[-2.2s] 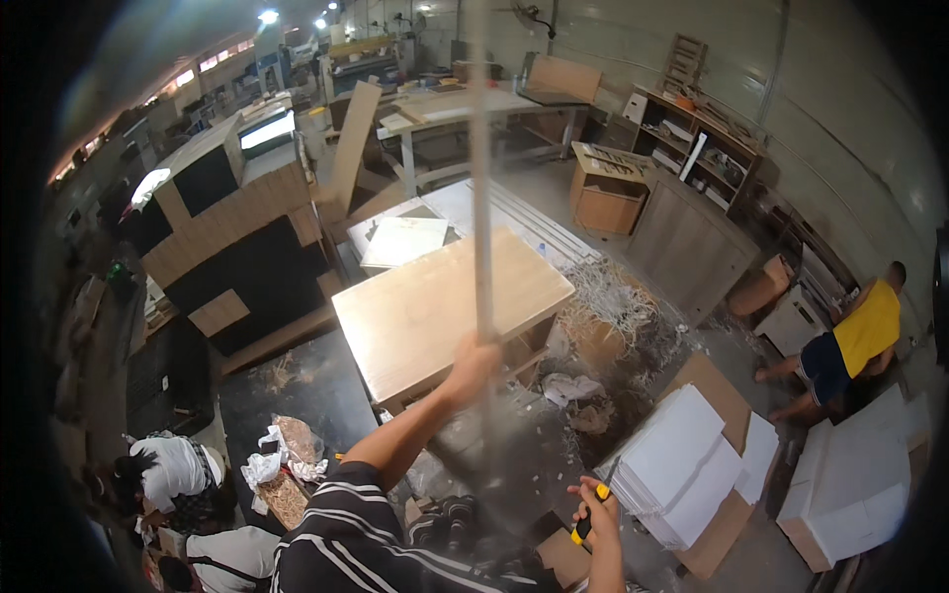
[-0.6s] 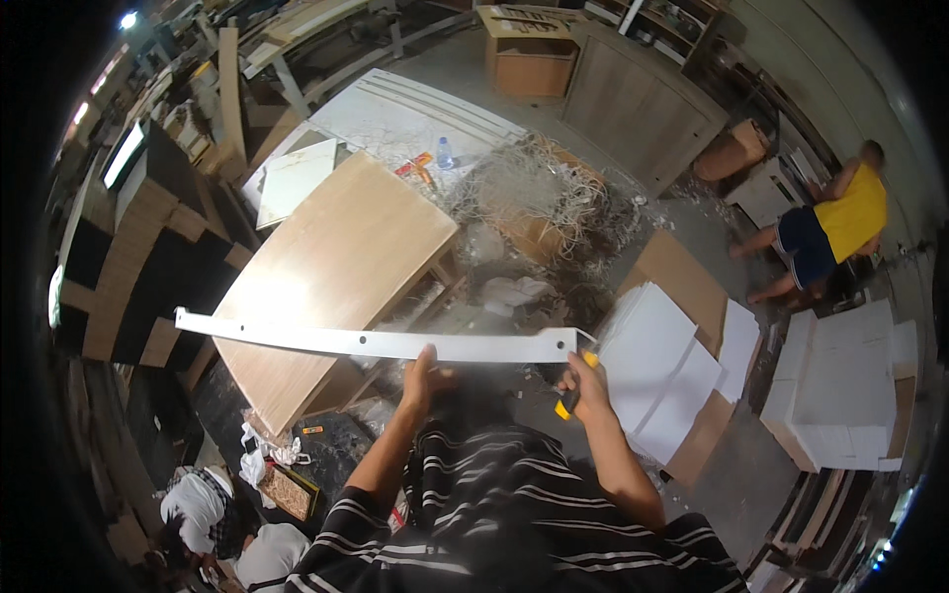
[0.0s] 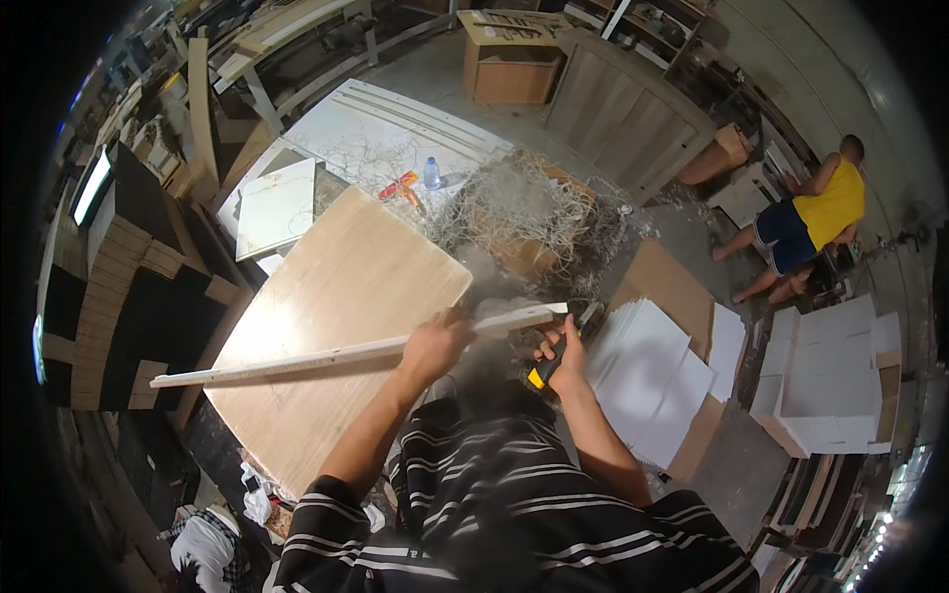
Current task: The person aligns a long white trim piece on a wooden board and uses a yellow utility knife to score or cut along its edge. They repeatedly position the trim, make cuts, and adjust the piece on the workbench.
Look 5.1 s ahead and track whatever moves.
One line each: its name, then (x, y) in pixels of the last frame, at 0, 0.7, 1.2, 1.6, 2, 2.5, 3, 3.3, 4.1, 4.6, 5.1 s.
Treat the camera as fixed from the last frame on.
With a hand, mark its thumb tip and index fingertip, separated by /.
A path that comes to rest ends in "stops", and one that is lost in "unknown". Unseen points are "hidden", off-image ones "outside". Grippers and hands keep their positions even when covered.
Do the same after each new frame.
long white trim piece: (371, 350) (352, 321) (355, 330) (362, 331) (364, 331) (365, 332) (367, 326) (368, 323) (370, 315) (372, 308) (374, 325)
yellow utility knife: (547, 363) (558, 352) (560, 313) (552, 318) (553, 322) (551, 330) (550, 327) (541, 321) (530, 317) (531, 326) (514, 350)
left hand: (467, 337)/(466, 322) (465, 312)/(464, 272) (488, 316)/(490, 281) (491, 319)/(488, 287) (486, 316)/(489, 288) (483, 321)/(489, 287) (481, 321)/(483, 289) (480, 319)/(482, 287) (472, 310)/(472, 281) (468, 309)/(471, 279) (479, 324)/(485, 296)
right hand: (566, 316)/(549, 320) (561, 339)/(554, 331) (561, 327)/(566, 303) (557, 333)/(560, 313) (557, 336)/(560, 316) (555, 345)/(557, 320) (555, 344)/(556, 321) (543, 339)/(546, 314) (535, 342)/(535, 316) (531, 339)/(539, 324) (524, 312)/(519, 320)

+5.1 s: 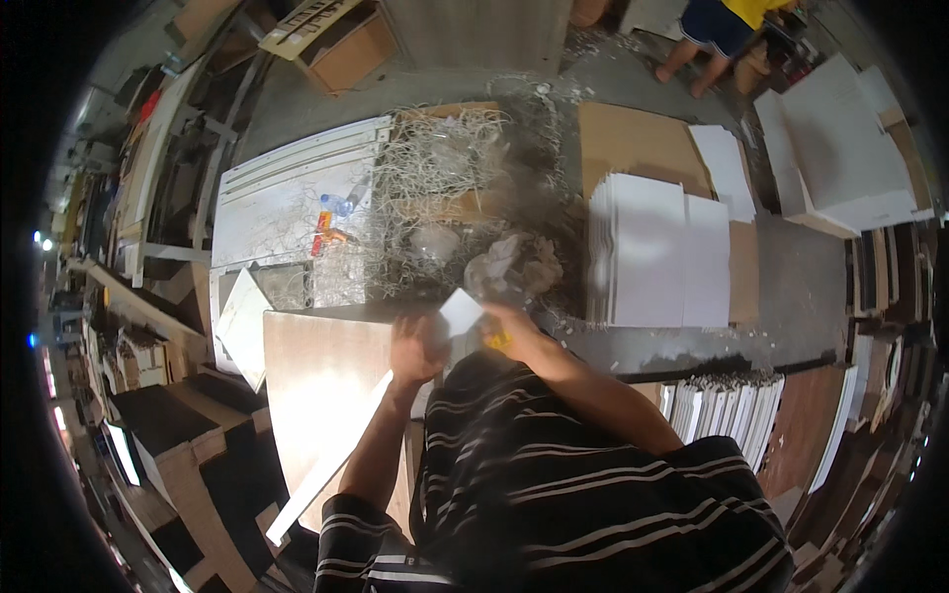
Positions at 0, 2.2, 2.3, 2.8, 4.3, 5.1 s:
long white trim piece: (363, 412) (373, 414) (372, 422) (381, 441) (377, 443) (372, 446)
yellow utility knife: (497, 341) (553, 433) (566, 437) (593, 472) (607, 468) (576, 468)
left hand: (448, 342)/(435, 314) (540, 454)/(540, 446) (545, 460)/(540, 448) (551, 472)/(543, 455) (554, 473)/(548, 462) (550, 478)/(545, 467)
right hand: (482, 300)/(484, 308) (553, 442)/(555, 436) (572, 449)/(568, 440) (609, 476)/(595, 467) (618, 473)/(609, 461) (595, 470)/(578, 463)

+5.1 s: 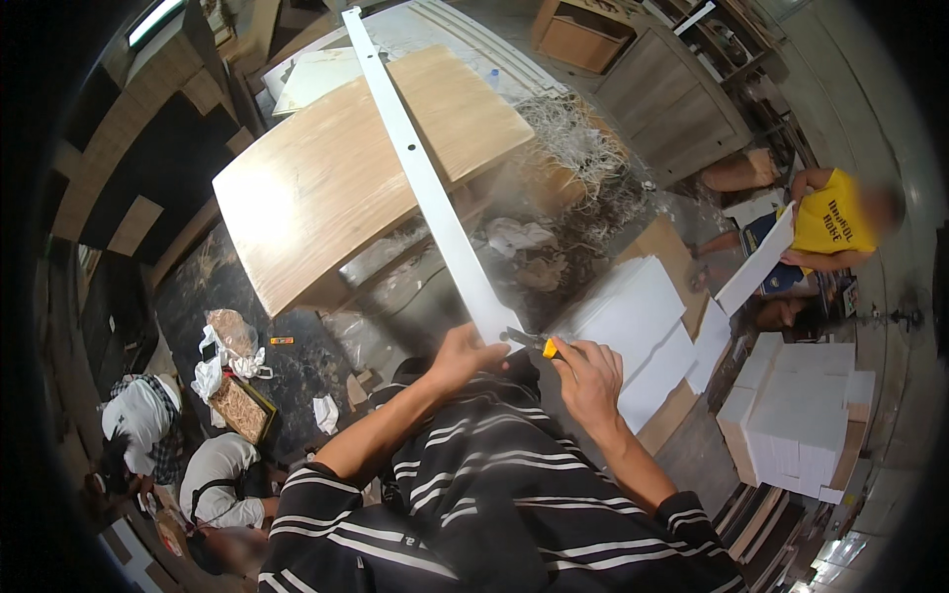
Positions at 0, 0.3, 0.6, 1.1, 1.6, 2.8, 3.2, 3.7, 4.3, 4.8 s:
long white trim piece: (417, 163) (412, 164) (413, 164) (408, 167) (403, 169) (399, 172) (397, 172) (396, 174) (402, 180) (396, 183)
yellow utility knife: (547, 347) (545, 347) (553, 354) (527, 329) (527, 335) (515, 327) (505, 331) (502, 329) (487, 307) (457, 261)
left hand: (506, 346)/(505, 336) (503, 343)/(500, 335) (501, 344)/(499, 335) (491, 354)/(493, 341) (485, 354)/(482, 343) (478, 360)/(476, 348) (479, 358)/(474, 349) (480, 359)/(476, 350) (486, 370)/(483, 360) (481, 374)/(473, 365)
right hand: (559, 365)/(559, 339) (556, 367)/(557, 341) (561, 372)/(562, 347) (539, 343)/(534, 319) (541, 351)/(534, 327) (530, 336)/(520, 315) (520, 340)/(509, 319) (515, 341)/(508, 319) (500, 322)/(495, 298) (470, 275)/(466, 253)

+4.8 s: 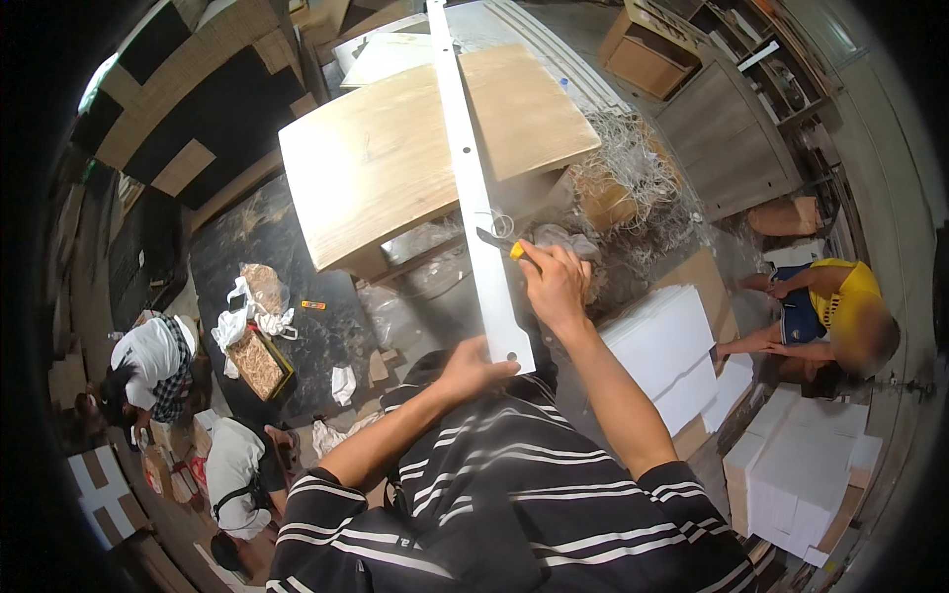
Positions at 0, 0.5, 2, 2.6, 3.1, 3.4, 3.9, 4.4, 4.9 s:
long white trim piece: (467, 166) (464, 167) (418, 192) (406, 197) (430, 152) stops
yellow utility knife: (515, 251) (510, 246) (454, 116) (459, 151) (465, 161) (447, 166) (456, 160) (485, 131) (473, 132)
left hand: (518, 365)/(511, 356) (511, 368)/(505, 356) (407, 444)/(406, 436) (271, 406)/(268, 397) (401, 189)/(395, 168) (422, 181)/(421, 156) (417, 186)/(426, 160) stops
right hand: (524, 266)/(524, 245) (519, 260)/(519, 239) (459, 122)/(459, 112) (460, 161)/(463, 144) (465, 176)/(468, 154) (454, 179)/(452, 158) (461, 171)/(463, 150) (483, 142)/(489, 125) (475, 144)/(478, 127)

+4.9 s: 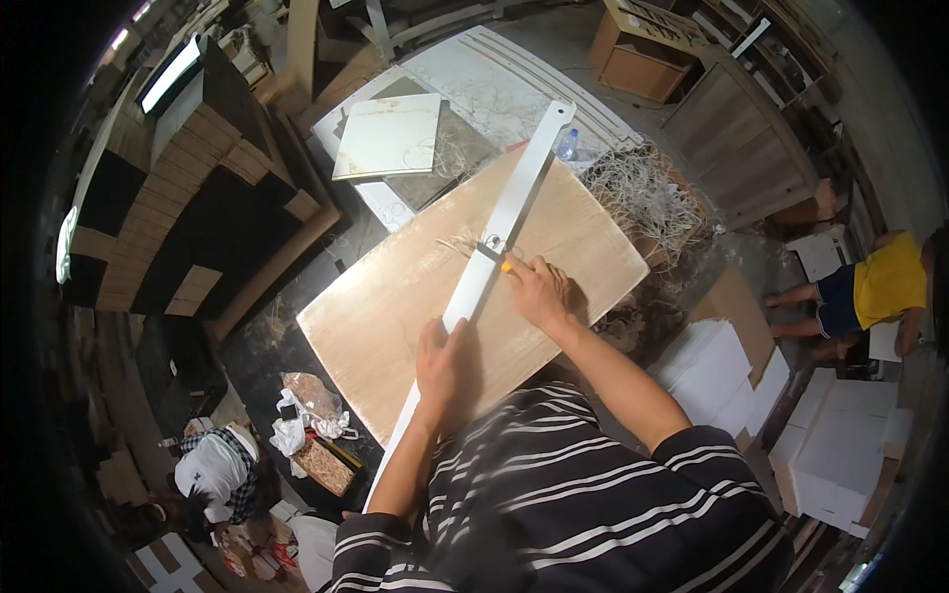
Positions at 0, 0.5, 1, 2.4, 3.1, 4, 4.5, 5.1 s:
long white trim piece: (464, 299) (464, 299) (474, 278) (484, 280) (490, 293) (510, 283) stops
yellow utility knife: (506, 265) (516, 264) (520, 264) (521, 276) (541, 259) (540, 293) (545, 274) (555, 241)
left hand: (459, 347)/(464, 319) (455, 349)/(461, 321) (474, 309)/(486, 279) (481, 315)/(488, 291) (482, 339)/(490, 314) (503, 327)/(514, 296) (520, 319)/(519, 305) (516, 322)/(517, 306)
right hand: (510, 280)/(510, 257) (518, 281)/(516, 257) (527, 279)/(524, 256) (527, 286)/(524, 266) (545, 271)/(545, 250) (544, 306)/(544, 285) (546, 285)/(546, 266) (559, 251)/(561, 233)

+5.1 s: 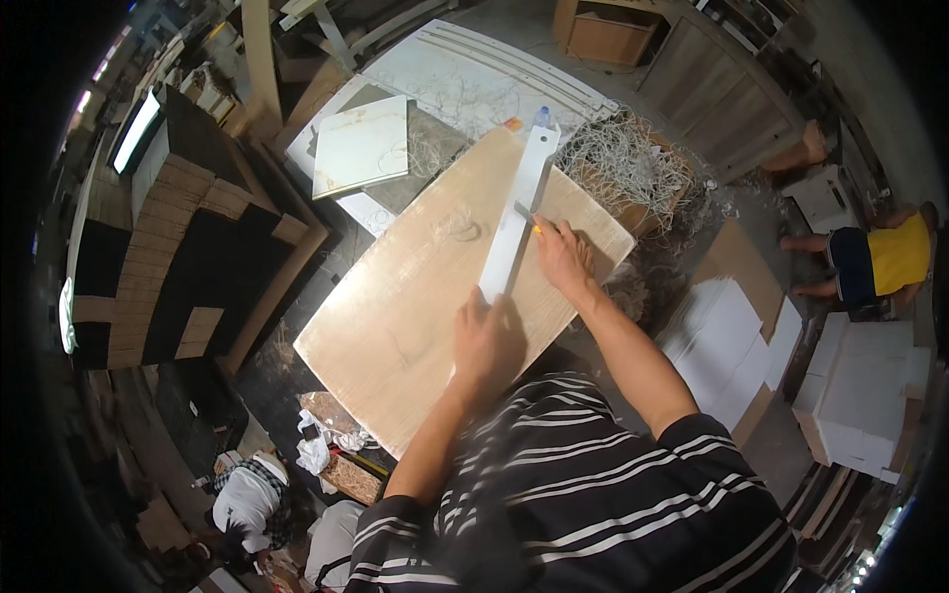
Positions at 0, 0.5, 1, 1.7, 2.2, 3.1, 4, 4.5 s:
long white trim piece: (494, 279) (495, 275) (495, 277) (495, 274) (495, 275) (509, 268) (547, 257) (547, 260)
yellow utility knife: (535, 227) (522, 262) (528, 257) (529, 253) (535, 221) (600, 283) (569, 284) (572, 278)
left hand: (505, 317)/(504, 300) (499, 320)/(503, 288) (500, 322)/(505, 289) (499, 321)/(503, 288) (499, 321)/(504, 289) (514, 318)/(512, 286) (541, 292)/(535, 270) (542, 295)/(536, 272)
right hand: (541, 237)/(541, 217) (527, 273)/(522, 254) (533, 265)/(529, 247) (536, 261)/(528, 245) (541, 229)/(535, 215) (604, 289)/(600, 273) (575, 296)/(570, 277) (577, 288)/(573, 269)

